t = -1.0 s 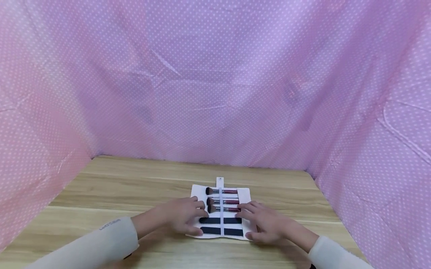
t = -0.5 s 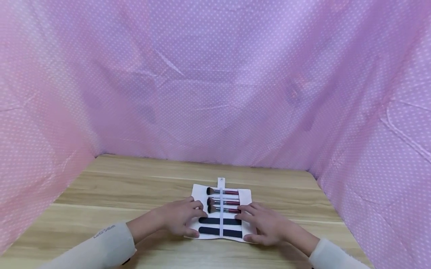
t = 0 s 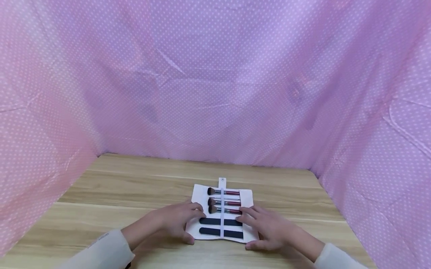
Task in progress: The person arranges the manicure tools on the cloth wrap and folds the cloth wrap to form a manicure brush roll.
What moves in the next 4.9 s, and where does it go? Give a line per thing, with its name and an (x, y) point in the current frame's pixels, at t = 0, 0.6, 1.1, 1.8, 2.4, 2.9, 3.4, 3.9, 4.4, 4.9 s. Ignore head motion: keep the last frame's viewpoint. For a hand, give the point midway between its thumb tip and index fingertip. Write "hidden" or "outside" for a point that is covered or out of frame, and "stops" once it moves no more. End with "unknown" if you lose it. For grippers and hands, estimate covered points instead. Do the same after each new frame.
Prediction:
white cloth brush wrap: (222, 213) (222, 213) (222, 205) (223, 204) (223, 203) (223, 203) (223, 201) (223, 199) stops
left hand: (199, 232) (192, 228) (190, 213) (188, 205) (203, 208) (206, 214) (207, 197) (203, 194) (202, 192) (211, 191)
right hand: (238, 234) (242, 232) (242, 221) (246, 210) (242, 209) (241, 214) (242, 203) (243, 201) (245, 196) (242, 195)

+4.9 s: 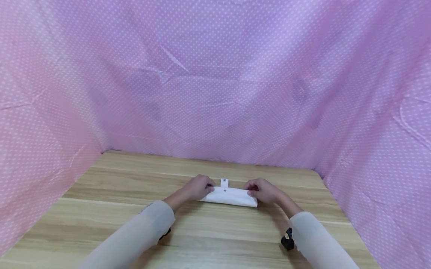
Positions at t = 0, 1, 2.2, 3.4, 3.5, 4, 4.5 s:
right hand: (245, 194) (228, 187) (224, 184) (226, 193) (225, 193) stops

